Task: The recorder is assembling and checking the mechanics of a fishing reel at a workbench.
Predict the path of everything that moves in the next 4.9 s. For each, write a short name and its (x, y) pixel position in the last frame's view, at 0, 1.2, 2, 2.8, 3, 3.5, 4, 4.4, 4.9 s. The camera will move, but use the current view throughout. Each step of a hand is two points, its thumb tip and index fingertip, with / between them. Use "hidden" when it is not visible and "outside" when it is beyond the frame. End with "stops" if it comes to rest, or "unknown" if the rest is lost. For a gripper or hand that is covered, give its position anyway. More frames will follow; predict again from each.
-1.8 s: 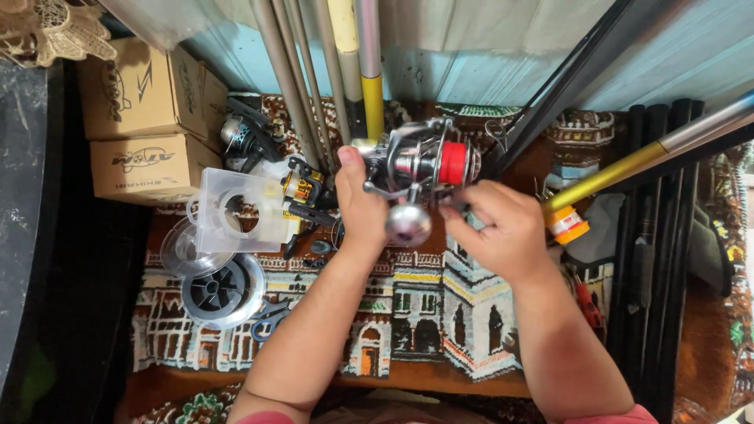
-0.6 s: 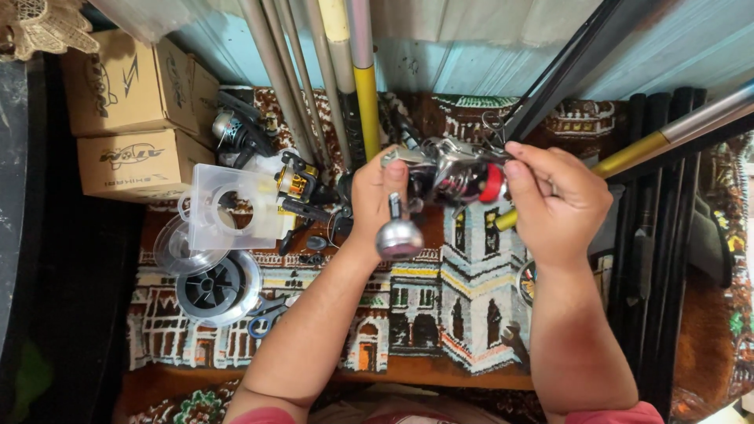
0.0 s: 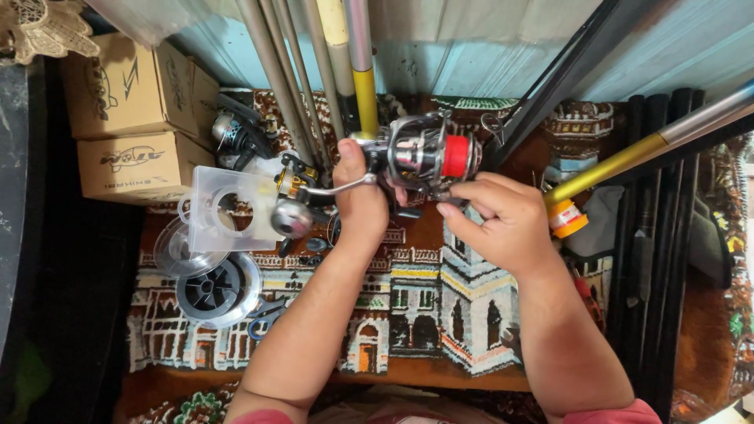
silver spinning reel with red line: (418, 155) (459, 189) (454, 188) (418, 161) (435, 171) (405, 155) (445, 180) (405, 149) (443, 178)
left hand: (330, 135)/(394, 176) (408, 170)/(434, 176) (400, 167)/(427, 186) (338, 155)/(396, 182) (376, 149)/(411, 176) (327, 131)/(392, 179) (390, 150)/(419, 183) (328, 137)/(392, 173) (383, 153)/(421, 182)
right hand: (441, 204)/(448, 196) (525, 160)/(530, 157) (508, 160)/(515, 151) (442, 205)/(467, 191) (495, 190)/(509, 179) (443, 197)/(453, 184) (499, 151)/(503, 144) (440, 207)/(448, 188) (487, 157)/(480, 156)

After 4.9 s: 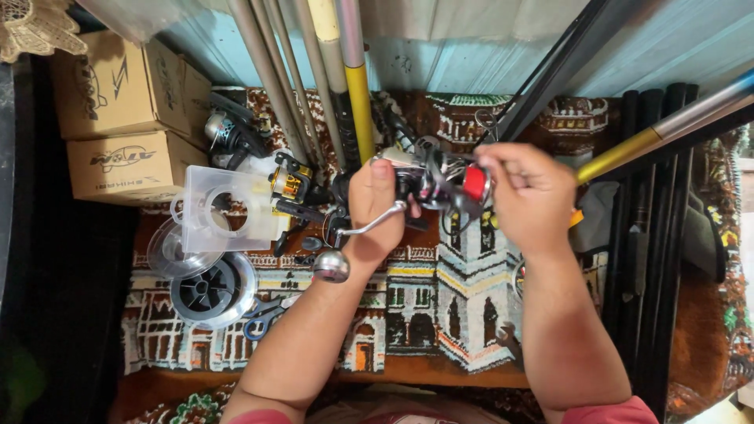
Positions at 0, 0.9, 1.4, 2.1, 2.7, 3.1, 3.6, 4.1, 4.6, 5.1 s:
silver spinning reel with red line: (438, 177) (404, 159) (436, 180) (437, 184) (453, 187) (411, 157) (455, 193) (420, 160) (425, 174) (455, 193)
left hand: (377, 153)/(416, 182) (321, 149)/(374, 173) (353, 151)/(410, 187) (367, 153)/(401, 185) (401, 164)/(420, 198) (328, 143)/(393, 184) (398, 164)/(421, 192) (340, 145)/(403, 167) (330, 146)/(399, 183) (400, 170)/(426, 194)
right hand: (483, 155)/(475, 154) (430, 207)/(441, 195) (481, 165)/(468, 158) (488, 161)/(476, 152) (510, 159)/(509, 151) (447, 199)/(445, 201) (505, 166)/(498, 156) (446, 209)/(451, 197) (465, 179)/(461, 167) (513, 158)/(522, 145)

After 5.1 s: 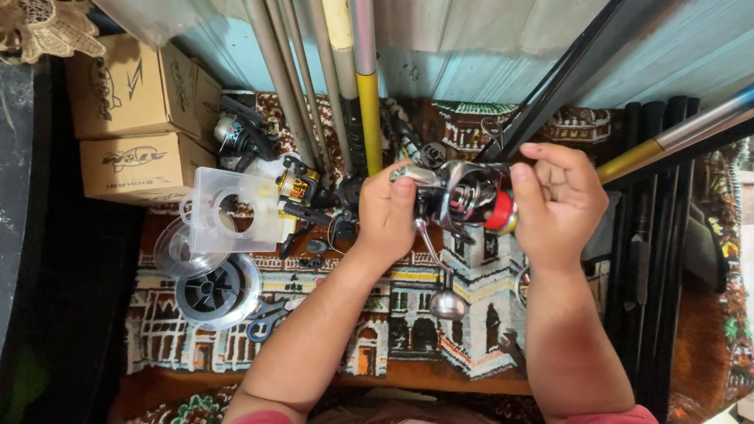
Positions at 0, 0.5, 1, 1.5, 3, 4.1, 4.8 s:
silver spinning reel with red line: (459, 196) (418, 161) (444, 184) (421, 160) (439, 188) (411, 165) (442, 185)
left hand: (407, 171)/(430, 196) (335, 147)/(385, 174) (381, 160)/(408, 194) (356, 152)/(389, 185) (366, 152)/(413, 191) (330, 147)/(403, 184) (380, 156)/(418, 189)
right hand: (516, 163)/(525, 151) (437, 216)/(449, 205) (500, 165)/(491, 156) (453, 203)/(462, 196) (490, 172)/(480, 165) (455, 200)/(455, 192) (499, 164)/(492, 154)

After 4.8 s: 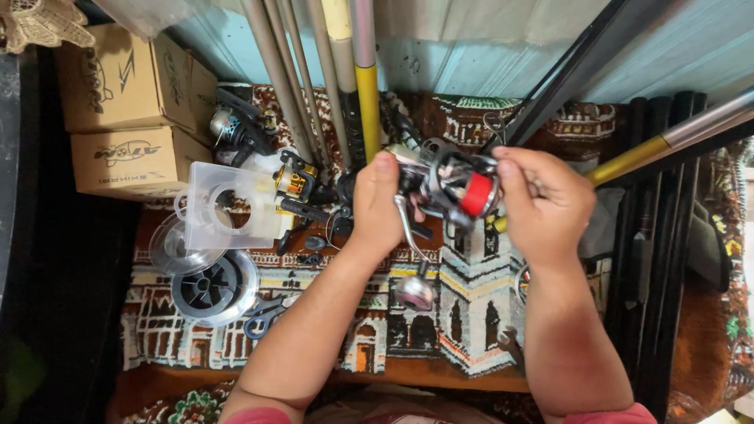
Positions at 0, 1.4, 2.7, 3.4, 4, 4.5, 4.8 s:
silver spinning reel with red line: (443, 180) (424, 168) (439, 189) (435, 173) (423, 157) (432, 160) (436, 164)
left hand: (380, 150)/(419, 184) (343, 141)/(398, 182) (380, 139)/(422, 166) (364, 139)/(408, 155) (338, 129)/(401, 183) (354, 130)/(411, 185) (363, 132)/(412, 186)
right hand: (501, 159)/(494, 148) (501, 167)/(505, 128) (495, 211)/(480, 181) (488, 221)/(477, 151) (436, 215)/(450, 197) (450, 212)/(464, 208) (459, 209)/(474, 208)

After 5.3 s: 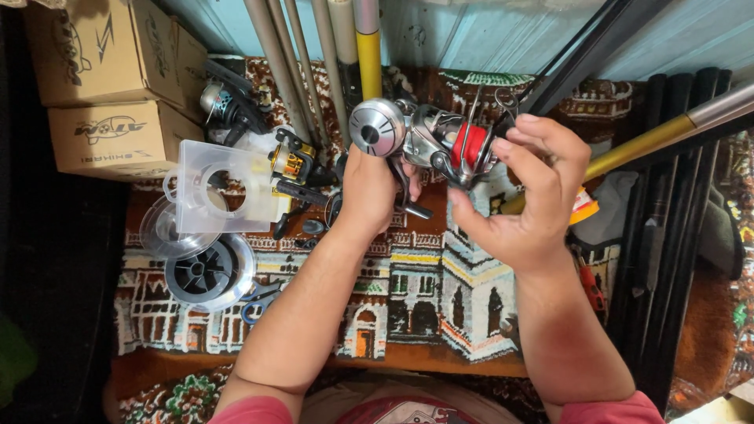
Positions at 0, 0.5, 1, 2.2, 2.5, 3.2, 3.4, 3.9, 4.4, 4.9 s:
silver spinning reel with red line: (436, 138) (446, 140) (427, 140) (425, 176) (428, 178) (414, 173) (417, 172) (421, 170) (422, 164) (411, 151)
left hand: (384, 127)/(405, 141) (379, 119)/(417, 161) (361, 113)/(406, 158) (350, 125)/(408, 137) (360, 122)/(411, 142) (348, 112)/(395, 138) (352, 113)/(388, 148) (360, 111)/(393, 142) (357, 110)/(391, 146) (338, 109)/(387, 123)
right hand: (456, 183)/(501, 143) (456, 172)/(505, 149) (456, 205)/(527, 142) (470, 191)/(497, 137) (479, 194)/(502, 125) (462, 221)/(458, 149) (460, 212)/(470, 152) (474, 192)/(484, 151) (471, 178)/(498, 136) (435, 198)/(484, 195)

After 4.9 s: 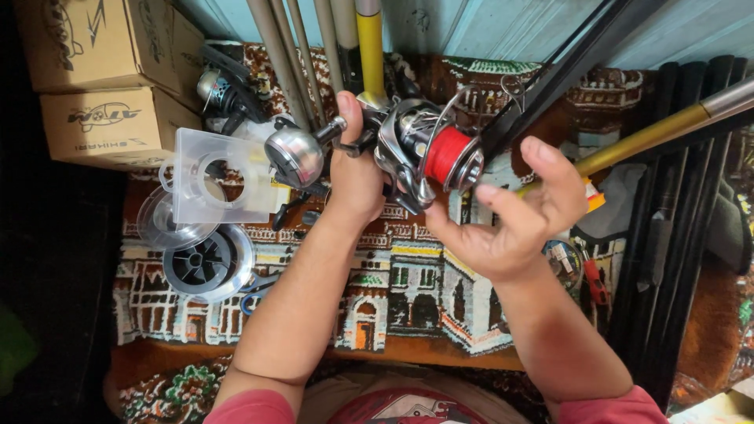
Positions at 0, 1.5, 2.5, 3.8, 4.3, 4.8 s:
silver spinning reel with red line: (415, 143) (443, 146) (445, 141) (445, 151) (459, 151) (453, 159)
left hand: (341, 99)/(391, 113) (375, 131)/(406, 148) (372, 146)/(398, 151) (381, 128)/(409, 144) (439, 185)/(437, 138) (461, 187)/(455, 144)
right hand: (439, 191)/(490, 188) (512, 199)/(528, 199) (547, 158)/(558, 147) (505, 157)/(512, 157) (521, 157)/(521, 149) (500, 160)/(507, 157)

